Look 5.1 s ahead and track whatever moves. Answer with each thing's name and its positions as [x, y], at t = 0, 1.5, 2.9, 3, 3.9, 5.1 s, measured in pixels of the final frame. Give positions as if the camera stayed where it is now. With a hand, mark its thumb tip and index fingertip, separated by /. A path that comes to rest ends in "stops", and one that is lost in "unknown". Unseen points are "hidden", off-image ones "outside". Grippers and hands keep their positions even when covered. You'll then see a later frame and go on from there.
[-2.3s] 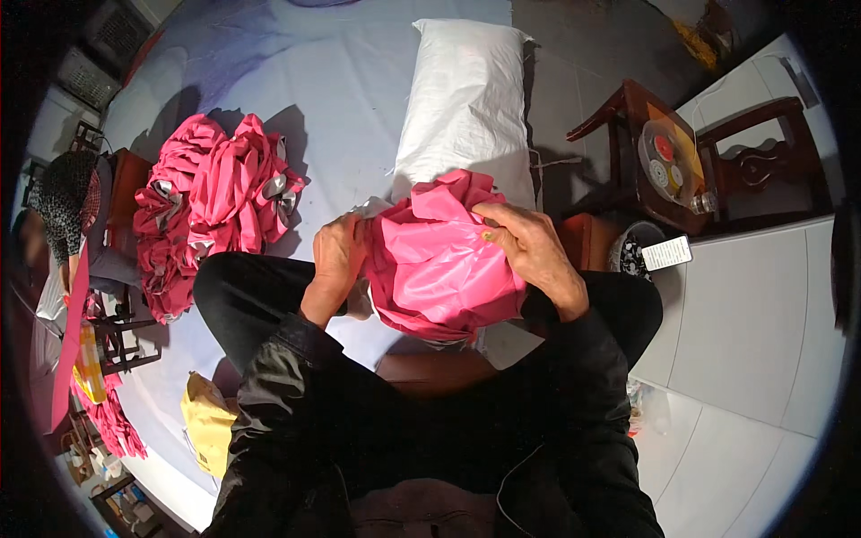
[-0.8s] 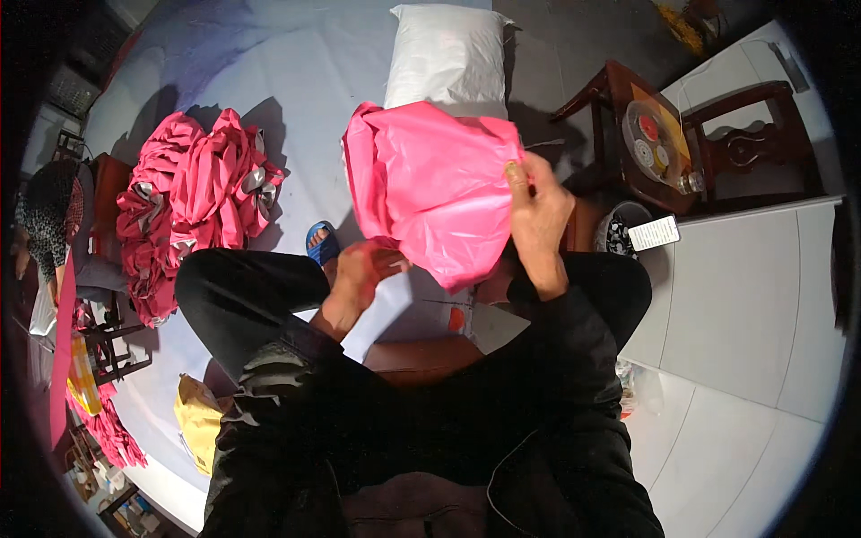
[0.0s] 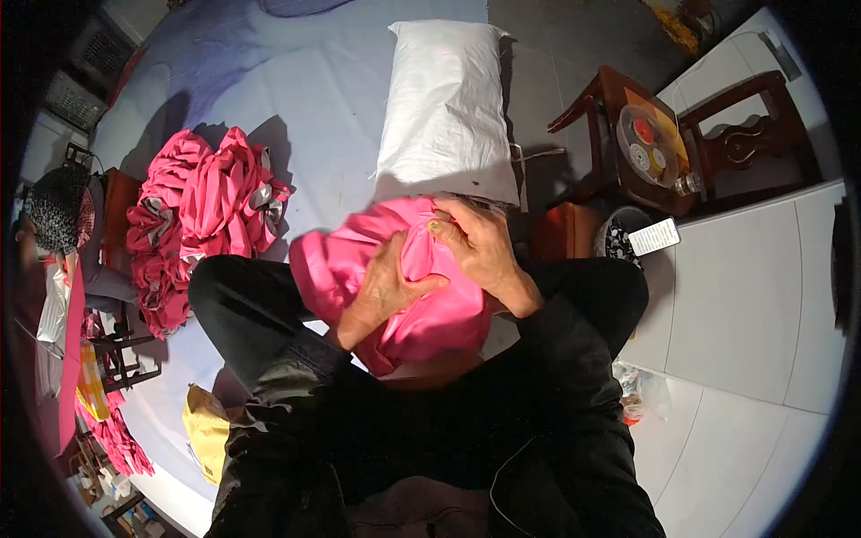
pink fabric cover with silver lining: [390, 282] [466, 277] hidden hidden hidden hidden
pink fabric cover with silver lining: hidden hidden [413, 220] [413, 220] [413, 220] [436, 221]
left hand: [439, 272]/[410, 217] [436, 291]/[420, 242] [297, 315]/[289, 313] [288, 354]/[281, 355] [208, 200]/[207, 190] [367, 238]/[366, 220]
right hand: [436, 223]/[436, 205] [438, 192]/[442, 194] [467, 216]/[448, 214] [475, 209]/[457, 214] [525, 156]/[509, 163] [447, 241]/[451, 231]

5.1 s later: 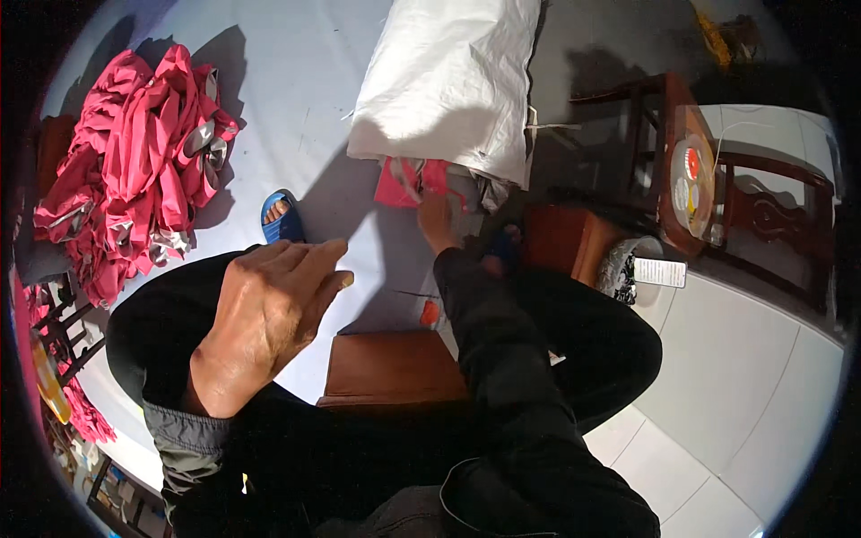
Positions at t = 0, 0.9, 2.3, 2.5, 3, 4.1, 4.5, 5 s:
pink fabric cover with silver lining: [408, 183] [357, 272] [420, 248] [423, 260] [397, 290] [380, 378] [380, 336] [354, 317]
left hand: [334, 283]/[332, 254] [317, 242]/[309, 225] [348, 231]/[352, 217] [315, 201]/[324, 187] [306, 204]/[328, 192] [408, 348]/[410, 315] [355, 266]/[379, 250] [319, 222]/[356, 217]
right hand: [415, 204]/[421, 193] [404, 255]/[403, 249] [518, 223]/[484, 227] [542, 222]/[509, 224] [479, 238]/[477, 209] [408, 269]/[398, 258] [440, 236]/[442, 227] [403, 267]/[409, 256]

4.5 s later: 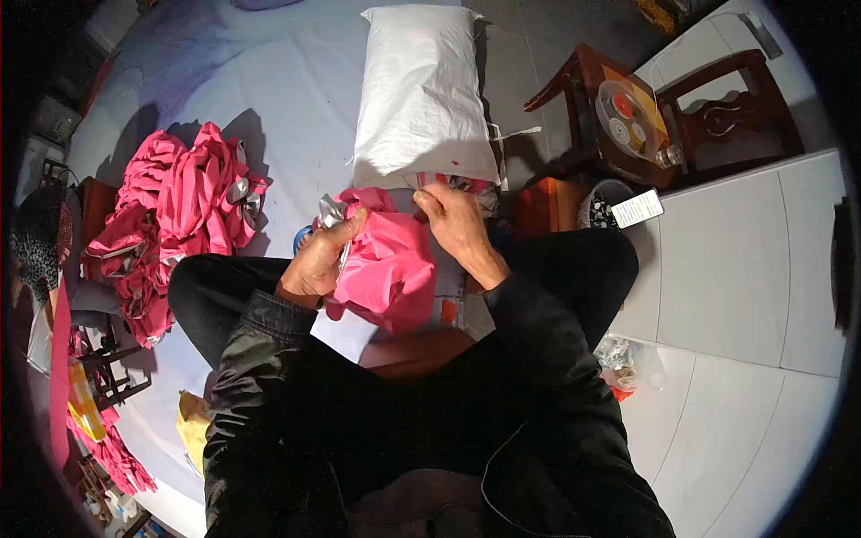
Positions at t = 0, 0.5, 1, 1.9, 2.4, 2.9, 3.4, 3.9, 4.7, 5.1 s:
pink fabric cover with silver lining: [383, 262] [364, 248] [388, 268] [370, 241] [361, 241] [383, 264] [385, 251] [379, 260] [386, 263] [387, 267]
left hand: [361, 213]/[379, 208] [336, 189]/[361, 191] [369, 206]/[381, 215] [339, 194]/[358, 198] [343, 189]/[353, 185] [384, 248]/[385, 215] [377, 214]/[382, 207] [385, 230]/[382, 207] [394, 243]/[385, 208] [385, 238]/[385, 223]
right hand: [419, 194]/[422, 191] [396, 216]/[402, 214] [403, 212]/[405, 205] [364, 285]/[344, 260] [396, 219]/[396, 209] [413, 205]/[416, 212] [408, 204]/[417, 217] [400, 205]/[417, 219] [406, 205]/[422, 223] [409, 201]/[426, 225]

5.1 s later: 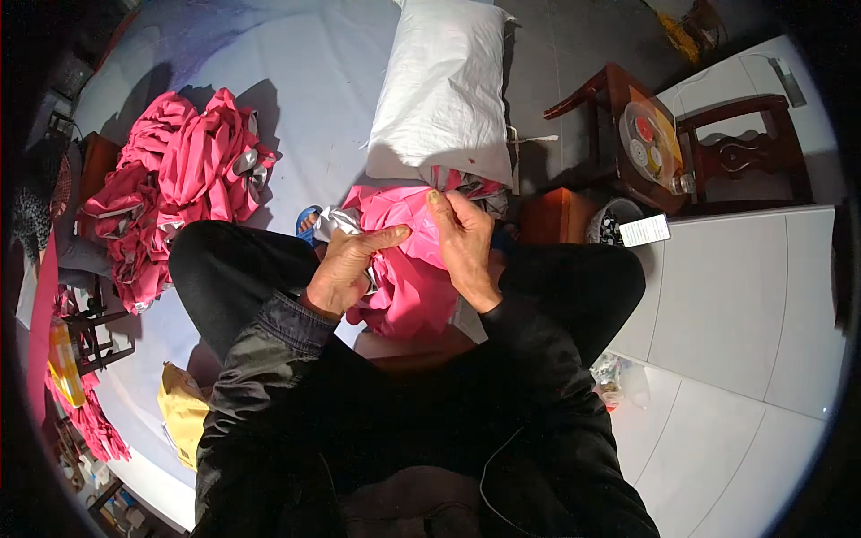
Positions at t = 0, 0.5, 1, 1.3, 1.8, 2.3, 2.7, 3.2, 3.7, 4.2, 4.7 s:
right hand: [431, 195]/[445, 221] [427, 195]/[439, 216] [418, 197]/[433, 221] [418, 197]/[432, 220] [420, 195]/[436, 217] [420, 196]/[432, 216] [419, 198]/[426, 215] [407, 198]/[412, 202] [515, 175]/[517, 176] [615, 250]/[613, 253] [595, 250]/[595, 248]

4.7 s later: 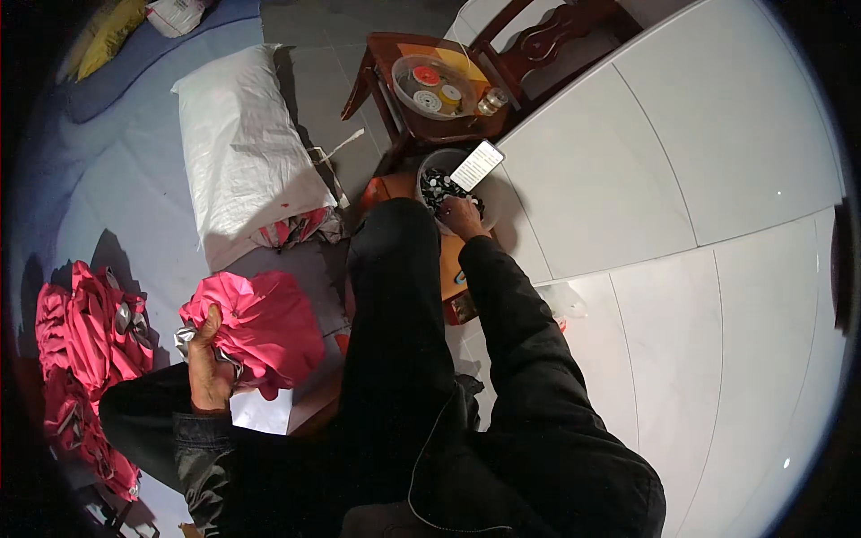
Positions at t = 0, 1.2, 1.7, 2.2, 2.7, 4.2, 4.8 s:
pink fabric cover with silver lining: [256, 328] [235, 325] [210, 322] [195, 329] [205, 329] [203, 333] [210, 330]
small black cap: hidden hidden [195, 259] [204, 315] [209, 312] [217, 310] hidden
left hand: [209, 308]/[221, 300] [201, 329]/[198, 305] [171, 307]/[178, 289] [180, 311]/[189, 297] [186, 309]/[195, 297] [194, 307]/[191, 297] [201, 308]/[195, 301]
right hand: [443, 211]/[443, 209] [465, 162]/[460, 159] [206, 253]/[200, 246] [211, 314]/[209, 302] [216, 313]/[214, 301] [222, 309]/[224, 299] [225, 300]/[230, 289]

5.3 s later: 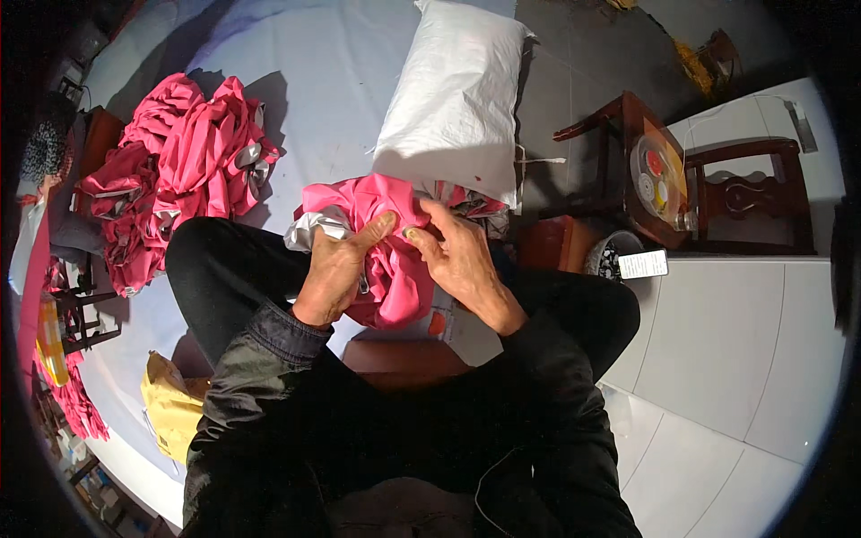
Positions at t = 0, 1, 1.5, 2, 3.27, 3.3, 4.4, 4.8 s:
pink fabric cover with silver lining: [379, 249] [376, 247] [388, 263] [383, 263] [381, 251] [382, 251] [390, 251] [397, 287]
left hand: [389, 217]/[385, 205] [401, 248]/[391, 238] [398, 253]/[393, 248] [399, 246]/[383, 254] [405, 248]/[384, 255] [406, 247]/[384, 256] [410, 264]/[403, 248] [413, 289]/[418, 275]
right hand: [410, 231]/[424, 210] [409, 240]/[420, 239] [406, 245]/[418, 245] [406, 242]/[422, 242] [418, 239]/[438, 233] [418, 240]/[437, 233] [435, 219]/[446, 216] [379, 269]/[393, 268]

